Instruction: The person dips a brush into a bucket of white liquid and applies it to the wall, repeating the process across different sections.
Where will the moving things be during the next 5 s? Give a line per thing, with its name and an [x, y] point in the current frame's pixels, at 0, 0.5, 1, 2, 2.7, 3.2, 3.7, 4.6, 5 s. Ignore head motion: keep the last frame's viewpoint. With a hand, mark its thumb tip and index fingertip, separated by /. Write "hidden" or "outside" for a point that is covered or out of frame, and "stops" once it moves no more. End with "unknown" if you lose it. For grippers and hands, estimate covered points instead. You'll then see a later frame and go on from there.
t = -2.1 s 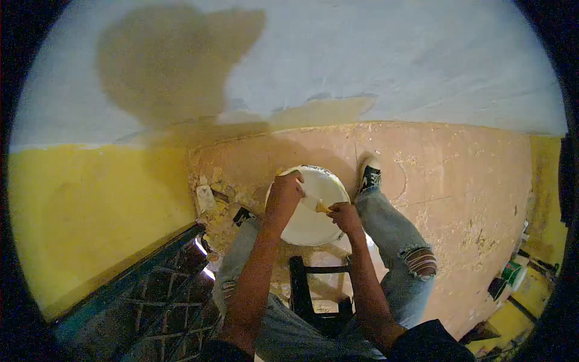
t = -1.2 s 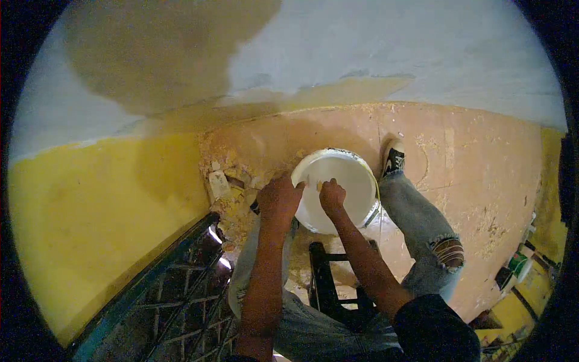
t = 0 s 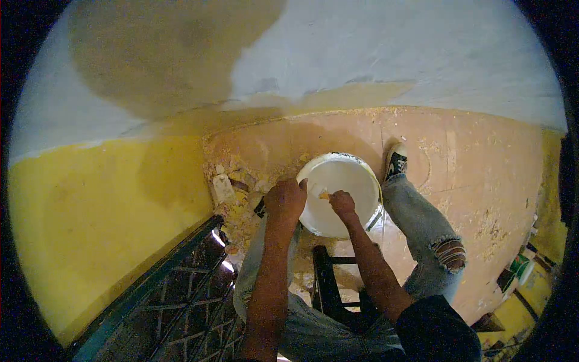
paintbrush with yellow handle: [322, 195] [319, 199] [324, 197] [332, 179] [326, 207] [328, 206] [302, 134] [291, 121] [274, 120]
white paint bucket: [339, 195] [339, 195] [339, 195] [339, 195] [342, 205] [339, 213] stops
left hand: [306, 182]/[292, 188] [309, 182]/[296, 189] [310, 183]/[296, 186] [316, 183]/[302, 186] [324, 179]/[309, 179] [302, 170]/[294, 169] [353, 181]/[346, 177] [356, 189]/[350, 183] [364, 194]/[356, 191]
right hand: [332, 196]/[336, 197] [328, 201]/[331, 199] [333, 200]/[336, 197] [342, 180]/[344, 177] [329, 194]/[327, 187] [345, 200]/[341, 200] [301, 143]/[301, 150] [292, 131]/[289, 136] [275, 136]/[274, 143]

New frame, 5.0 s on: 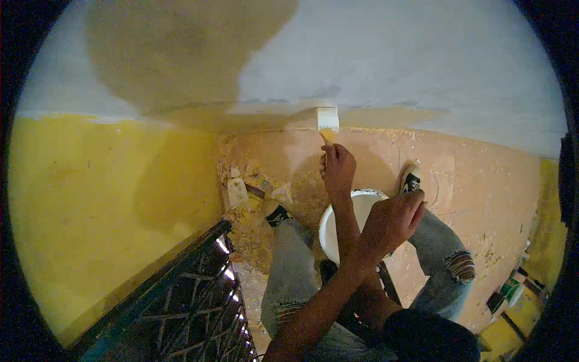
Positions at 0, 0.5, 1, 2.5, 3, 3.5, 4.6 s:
paintbrush with yellow handle: [328, 128] [322, 132] [317, 137] [321, 135] [352, 145] [400, 131] [418, 125]
left hand: [423, 205]/[414, 203] [427, 210]/[422, 204] [427, 209]/[423, 200] [420, 200]/[412, 200] [427, 205]/[421, 200] [434, 198]/[430, 194] [436, 186]/[431, 185]
right hand: [329, 144]/[324, 151] [326, 143]/[321, 145] [315, 142]/[312, 147] [322, 141]/[319, 148] [354, 155]/[351, 161] [403, 147]/[392, 156] [418, 135]/[409, 138]

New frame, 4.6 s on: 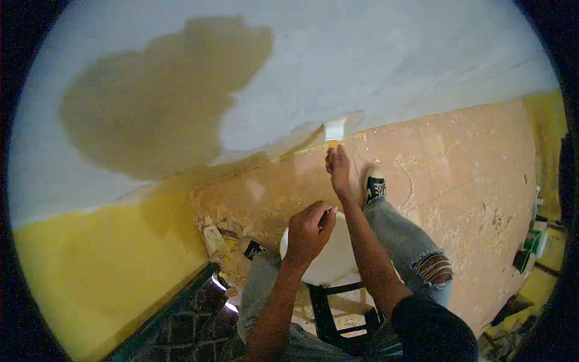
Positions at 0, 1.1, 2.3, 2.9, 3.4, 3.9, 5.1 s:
paintbrush with yellow handle: [334, 137] [341, 147] [368, 135] [343, 147] [349, 137] [318, 151] [323, 248]
left hand: [334, 210]/[329, 210] [358, 203]/[354, 205] [346, 208]/[340, 209] [353, 212]/[346, 212] [348, 209]/[342, 211] [340, 207]/[338, 211] [252, 201]/[259, 207]
right hand: [335, 148]/[329, 154] [343, 155]/[345, 160] [374, 148]/[366, 160] [342, 154]/[343, 161] [354, 155]/[346, 166] [321, 165]/[319, 170] [329, 252]/[331, 254]

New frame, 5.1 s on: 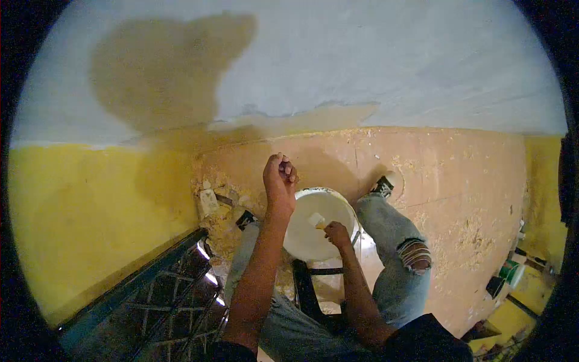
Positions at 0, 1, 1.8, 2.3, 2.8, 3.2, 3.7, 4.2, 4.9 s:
paintbrush with yellow handle: [319, 224] [303, 213] [301, 217] [300, 221] [302, 222] [302, 222] [302, 232] [303, 234] [331, 212]
left hand: [279, 155]/[284, 162] [281, 156]/[286, 164] [284, 155]/[287, 163] [283, 154]/[286, 163] [285, 154]/[287, 162] [285, 153]/[288, 161] [284, 153]/[288, 161] [285, 154]/[288, 161] [291, 151]/[293, 158]
right hand: [324, 228]/[326, 231] [305, 217]/[307, 215] [302, 216]/[306, 219] [303, 225]/[306, 221] [307, 227]/[307, 231] [309, 224]/[311, 224] [306, 236]/[307, 227] [309, 234]/[314, 234] [338, 218]/[334, 222]

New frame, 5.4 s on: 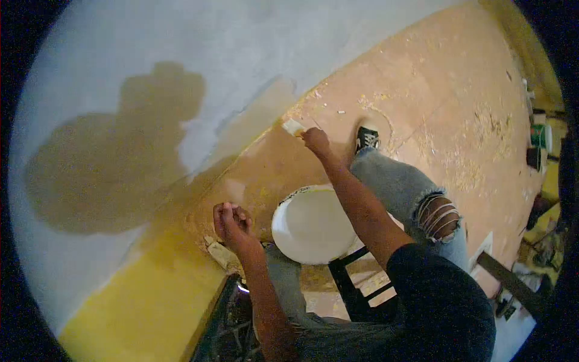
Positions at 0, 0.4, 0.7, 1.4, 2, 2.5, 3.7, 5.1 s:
paintbrush with yellow handle: [297, 130] [287, 123] [296, 132] [278, 135] [276, 133] [260, 144] [251, 163] [225, 181]
left hand: [225, 204]/[231, 210] [267, 198]/[268, 202] [276, 199]/[274, 203] [279, 199]/[277, 202] [284, 195]/[282, 198] [288, 197]/[285, 200] [284, 203]/[281, 203] [239, 257]/[232, 248]
right hand: [300, 135]/[306, 136] [292, 128]/[300, 132] [301, 136]/[307, 142] [281, 141]/[286, 143] [280, 137]/[286, 141] [264, 148]/[270, 153] [254, 172]/[259, 173] [229, 185]/[231, 189]

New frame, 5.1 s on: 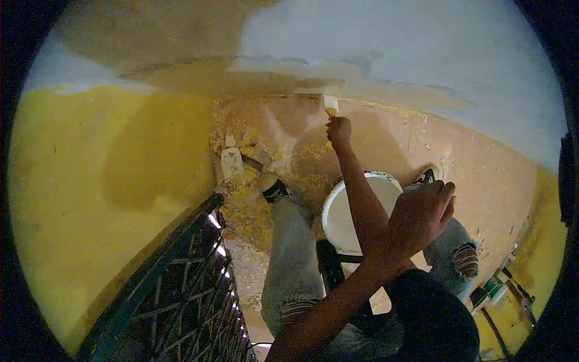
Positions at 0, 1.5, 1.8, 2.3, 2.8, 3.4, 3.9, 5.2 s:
paintbrush with yellow handle: [331, 109] [337, 131] [349, 108] [352, 127] [357, 109] [364, 105] [370, 117] [447, 114]
left hand: [449, 201]/[448, 189] [452, 196]/[451, 183] [457, 194]/[452, 189] [458, 195]/[454, 190] [454, 190]/[450, 188] [461, 194]/[457, 186] [464, 197]/[457, 191] [462, 184]/[456, 181]
right hand: [330, 115]/[328, 120] [338, 140]/[335, 144] [346, 110]/[346, 116] [347, 134]/[347, 137] [360, 108]/[354, 114] [368, 106]/[363, 115] [371, 120]/[367, 129] [451, 125]/[445, 128]

